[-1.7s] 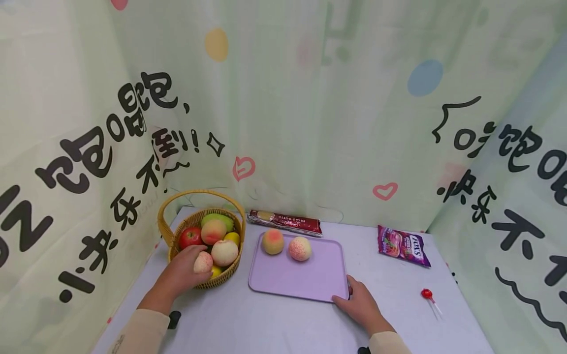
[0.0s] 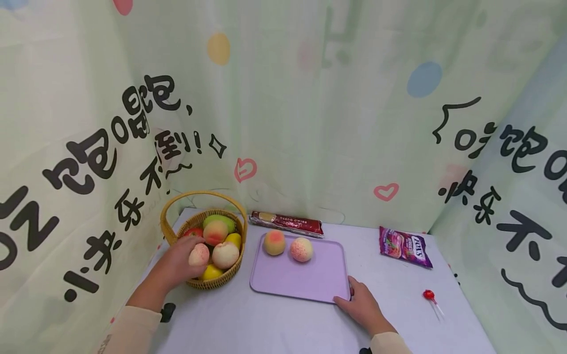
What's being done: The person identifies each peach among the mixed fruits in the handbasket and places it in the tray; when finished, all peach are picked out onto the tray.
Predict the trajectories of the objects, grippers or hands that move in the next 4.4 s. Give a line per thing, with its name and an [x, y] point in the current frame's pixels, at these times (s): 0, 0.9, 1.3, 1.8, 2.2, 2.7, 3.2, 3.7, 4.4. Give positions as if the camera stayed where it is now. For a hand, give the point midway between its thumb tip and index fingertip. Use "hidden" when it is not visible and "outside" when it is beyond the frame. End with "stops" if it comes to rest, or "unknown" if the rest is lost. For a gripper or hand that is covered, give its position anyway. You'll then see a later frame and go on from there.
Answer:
pink-speckled cream peach: [198, 256] [211, 247] [228, 245] [249, 243] [266, 241] [282, 240] [297, 239] [311, 243] [319, 250]
left hand: [214, 251] [230, 244] [247, 242] [267, 240] [284, 239] [299, 238] [312, 238] [326, 241] [334, 248]

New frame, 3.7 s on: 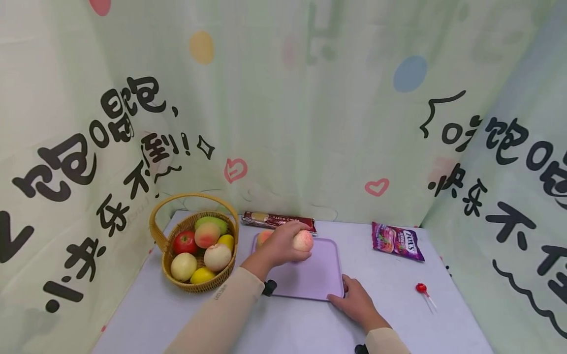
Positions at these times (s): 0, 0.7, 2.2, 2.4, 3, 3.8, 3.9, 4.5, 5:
pink-speckled cream peach: [302, 242] [310, 248] [318, 257] [319, 257] [321, 261] [321, 261] [320, 261] [317, 263] [316, 263]
left hand: [317, 239] [326, 246] [331, 255] [333, 255] [334, 259] [333, 256] [333, 256] [329, 255] [330, 260]

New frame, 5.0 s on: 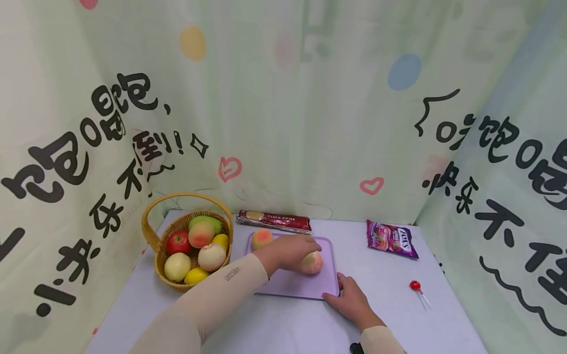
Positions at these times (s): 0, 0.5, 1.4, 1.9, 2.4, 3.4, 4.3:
left hand: [325, 258] [327, 256] [284, 243] [265, 234] [245, 227] [230, 244] [230, 248]

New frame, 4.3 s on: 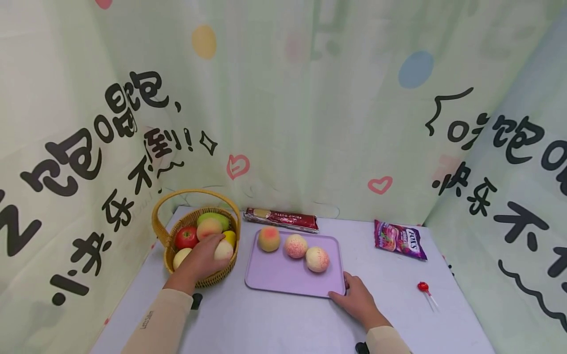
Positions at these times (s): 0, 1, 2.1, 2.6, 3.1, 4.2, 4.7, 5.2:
pale cream peach with pink blush: [222, 252] [221, 253] [212, 252] [205, 249] [203, 249] [217, 248] [230, 252] [242, 257]
left hand: [237, 245] [237, 248] [228, 245] [222, 243] [220, 241] [237, 241] [251, 246] [261, 250]

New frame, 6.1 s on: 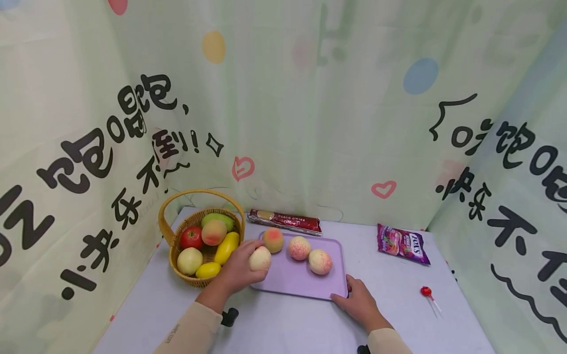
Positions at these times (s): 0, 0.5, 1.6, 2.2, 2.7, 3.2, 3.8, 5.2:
pale cream peach with pink blush: [260, 261] [265, 262] [269, 267] [270, 269] [270, 269] [269, 267] [267, 265] hidden
left hand: [276, 256] [280, 258] [284, 262] [284, 266] [283, 266] [283, 263] [282, 260] [300, 268]

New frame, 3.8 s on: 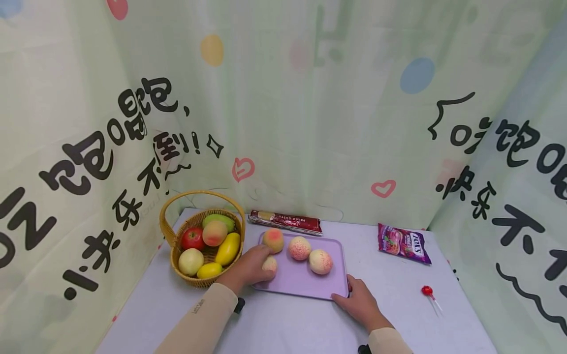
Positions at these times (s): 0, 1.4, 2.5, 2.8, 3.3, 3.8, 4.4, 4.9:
left hand: [283, 260] [299, 267] [257, 223] [246, 219] [234, 215] [229, 217] [228, 223] [228, 227]

